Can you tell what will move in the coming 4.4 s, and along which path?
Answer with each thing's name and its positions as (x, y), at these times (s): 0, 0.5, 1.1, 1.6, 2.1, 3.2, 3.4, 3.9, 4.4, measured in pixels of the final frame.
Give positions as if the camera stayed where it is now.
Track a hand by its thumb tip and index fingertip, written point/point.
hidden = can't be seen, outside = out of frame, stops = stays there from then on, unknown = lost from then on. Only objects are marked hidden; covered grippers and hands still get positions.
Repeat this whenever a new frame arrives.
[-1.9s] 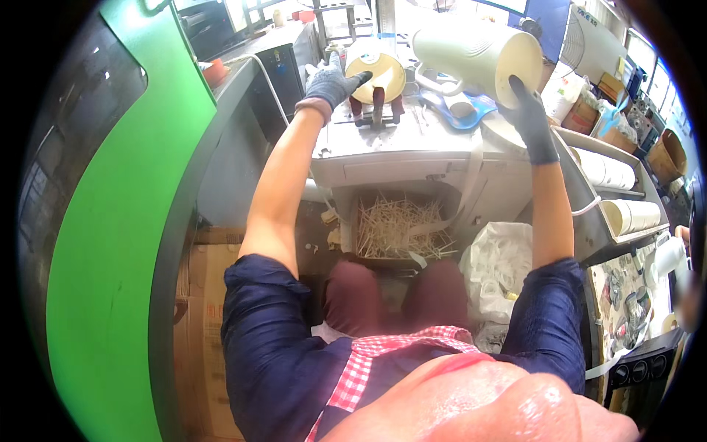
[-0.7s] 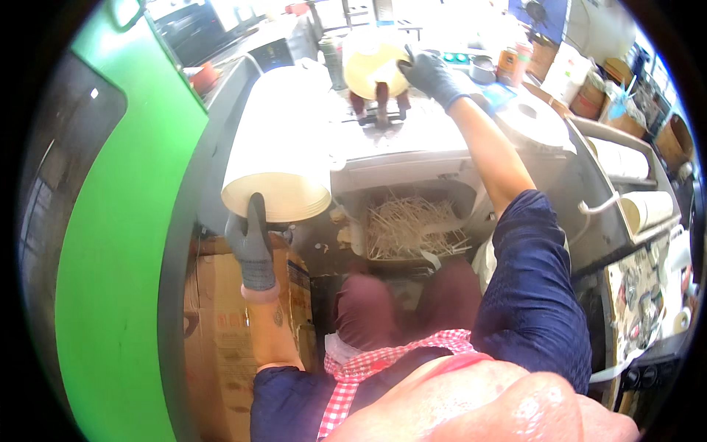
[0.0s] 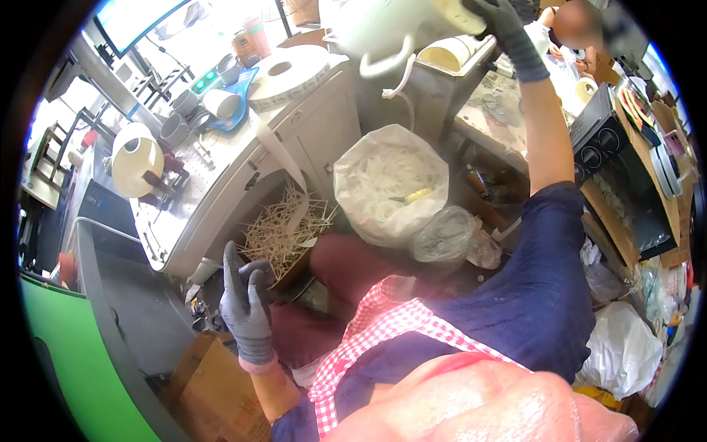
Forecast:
cream plastic jug with handle: (398, 24) (421, 10) (402, 12) (386, 13) (396, 8) (435, 19) stops
left hand: (251, 276)/(226, 244) (283, 245)/(268, 220) (267, 259)/(252, 246) (273, 246)/(261, 233) (268, 255)/(259, 245) (252, 430)/(245, 433) outside (239, 261)/(230, 241) (345, 147)/(333, 110)
right hand: (461, 3)/outside (481, 15)/(478, 12) (433, 0)/(438, 3) outside/(423, 3) outside (309, 84)/(300, 76) (334, 158)/(328, 150) (396, 111)/(406, 91) (412, 110)/(410, 95)

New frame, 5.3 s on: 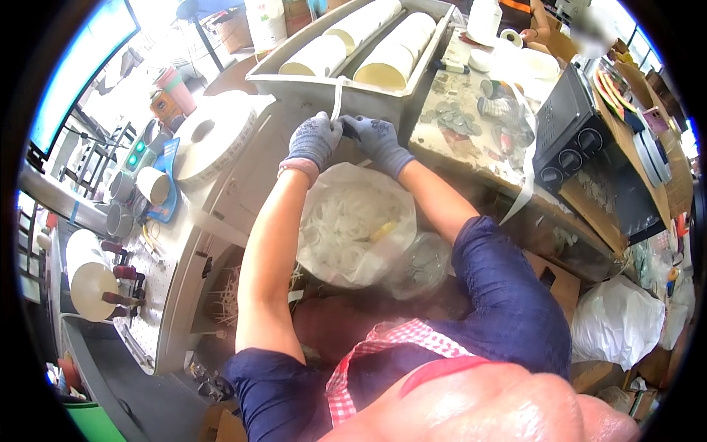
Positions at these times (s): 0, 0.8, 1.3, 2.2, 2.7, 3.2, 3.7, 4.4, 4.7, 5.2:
cream plastic jug with handle: hidden hidden hidden hidden outside outside outside (231, 321) (185, 438) (130, 379)
white strap: (337, 102) (365, 112) (369, 116) (333, 113) stops
thin white plastic stick: hidden hidden hidden hidden hidden hidden hidden (171, 207) (171, 207) (175, 285)
left hand: (338, 123)/(325, 129) (326, 191)/(328, 184) (358, 210)/(356, 209) (342, 212)/(341, 201) outside outside outside (297, 405)/(290, 398) (205, 428)/(123, 297) (180, 316)/(93, 297)
right hand: (354, 131)/(343, 125) (366, 152)/(365, 151) (378, 147)/(371, 142) (370, 153)/(379, 136) (318, 257)/(315, 261) (240, 278)/(233, 277) (245, 299)/(235, 291) (242, 236)/(219, 199) (230, 302)/(187, 269) (211, 335)/(166, 327)

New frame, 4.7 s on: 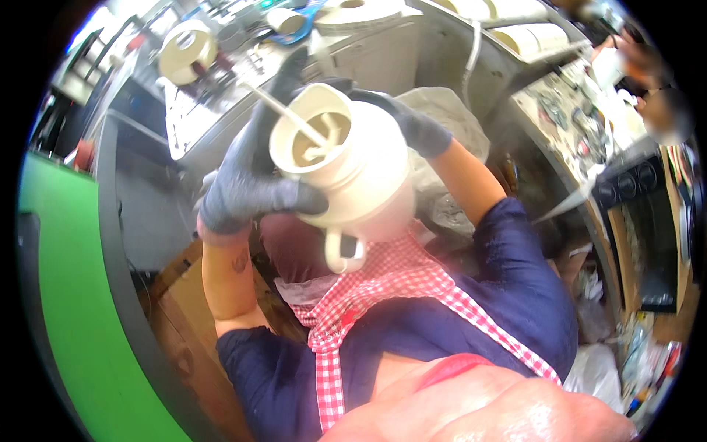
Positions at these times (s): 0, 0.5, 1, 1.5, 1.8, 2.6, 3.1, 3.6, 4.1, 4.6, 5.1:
cream plastic jug with handle: (348, 166) (327, 87) (308, 87) (287, 110) (294, 113) (296, 103) (299, 142) (224, 236) (224, 239) (239, 211) (326, 161)
thin white plastic stick: (289, 115) (303, 105) (285, 120) (302, 109) hidden hidden hidden hidden hidden hidden hidden
small white plastic ring: hidden hidden hidden hidden hidden hidden (399, 272) (256, 172) hidden hidden hidden
left hand: (326, 197)/(293, 66) (321, 118)/(257, 49) (319, 125)/(249, 52) (315, 116)/(267, 56) (302, 119)/(252, 83) (292, 140)/(217, 99) (297, 158)/(212, 113) (287, 188)/(211, 162) (289, 196)/(213, 159) (308, 177)/(224, 127) (275, 133)/(264, 108)
right hand: (384, 127)/(329, 97) (323, 157)/(293, 123) (320, 151)/(289, 133) (322, 122)/(304, 120) (401, 103)/(389, 88) (419, 105)/(423, 98) (406, 283)/(396, 270) (285, 185)/(266, 173) (294, 180)/(267, 179) (314, 172)/(304, 168) (397, 87)/(390, 67)

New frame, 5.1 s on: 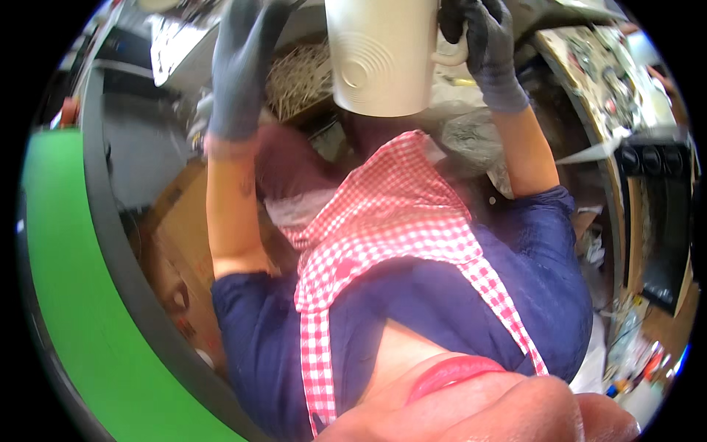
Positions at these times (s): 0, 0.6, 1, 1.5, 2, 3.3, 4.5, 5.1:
cream plastic jug with handle: (382, 46) (314, 60) (311, 58) (331, 45) (336, 32) (418, 27) (409, 91) (393, 101)
left hand: (295, 20)/outside (246, 103)/(282, 75) (257, 112)/(253, 81) (290, 108)/(279, 83) (331, 85)/(316, 61) (415, 100)/(408, 67) (383, 112)/(386, 89) (387, 149)/(384, 111)
right hand: outside (558, 73)/(550, 69) (468, 152)/(468, 144) (480, 145)/(480, 143) (488, 99)/(485, 79) (443, 96)/(446, 80) (408, 113)/(387, 60) (392, 135)/(369, 74)

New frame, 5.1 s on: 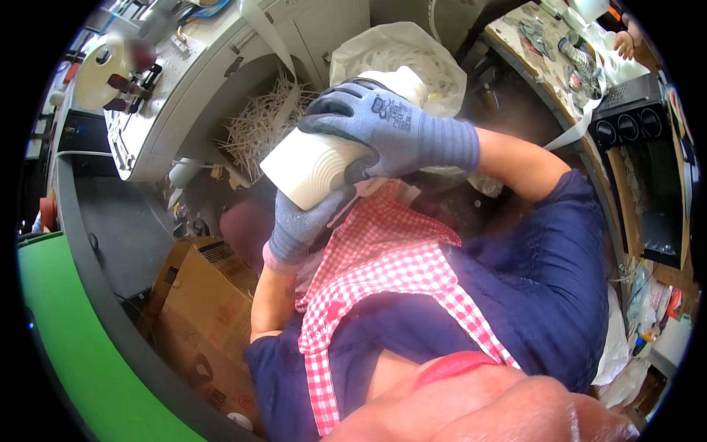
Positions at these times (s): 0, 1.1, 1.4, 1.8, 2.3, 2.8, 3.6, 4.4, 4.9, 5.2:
cream plastic jug with handle: (337, 141) (252, 111) (250, 115) (264, 98) (247, 107) (201, 148) (220, 147) (231, 131) (236, 141) (249, 142)
small barcode sticker: hidden hidden hidden hidden hidden hidden hidden (328, 72) (347, 98) (312, 131)
left hand: (343, 191)/(333, 152) (271, 170)/(248, 150) (273, 169)/(251, 150) (297, 155)/(292, 140) (203, 162)/(220, 135) (186, 195)/(188, 169) (208, 192)/(203, 173) (245, 168)/(218, 154) (237, 161)/(212, 147) (198, 168)/(206, 146)
right hand: (345, 176)/(303, 124) (361, 79)/(345, 71) (397, 57)/(386, 52) (366, 89)/(351, 78) (413, 60)/(402, 54) (321, 39)/(309, 31) (326, 93)/(316, 75) (337, 58)/(331, 47) (357, 102)/(347, 83) (318, 124)/(300, 98)

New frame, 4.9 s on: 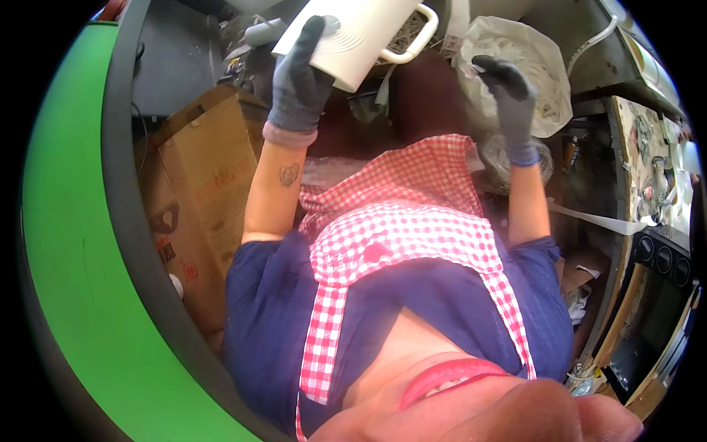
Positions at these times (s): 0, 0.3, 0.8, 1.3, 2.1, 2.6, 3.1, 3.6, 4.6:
cream plastic jug with handle: (353, 28) (362, 38) (363, 58) (363, 53) (363, 45) (369, 44) (353, 4) outside hidden
small barcode sticker: (475, 70) (451, 70) (390, 64) (389, 60) (389, 63) (385, 68) hidden hidden hidden
left hand: (338, 47)/(326, 16) (291, 28)/(315, 14) (315, 24)/(351, 10) (315, 21)/(352, 6) (316, 20)/(354, 6) (314, 18)/(353, 4) (340, 31)/(346, 6) (451, 46)/outside (91, 134)/(90, 125)
right hand: (481, 80)/(484, 58) (462, 69)/(463, 34) (403, 63)/(394, 32) (405, 59)/(393, 27) (401, 51)/(399, 25) (398, 41)/outside (408, 58)/outside outside unknown

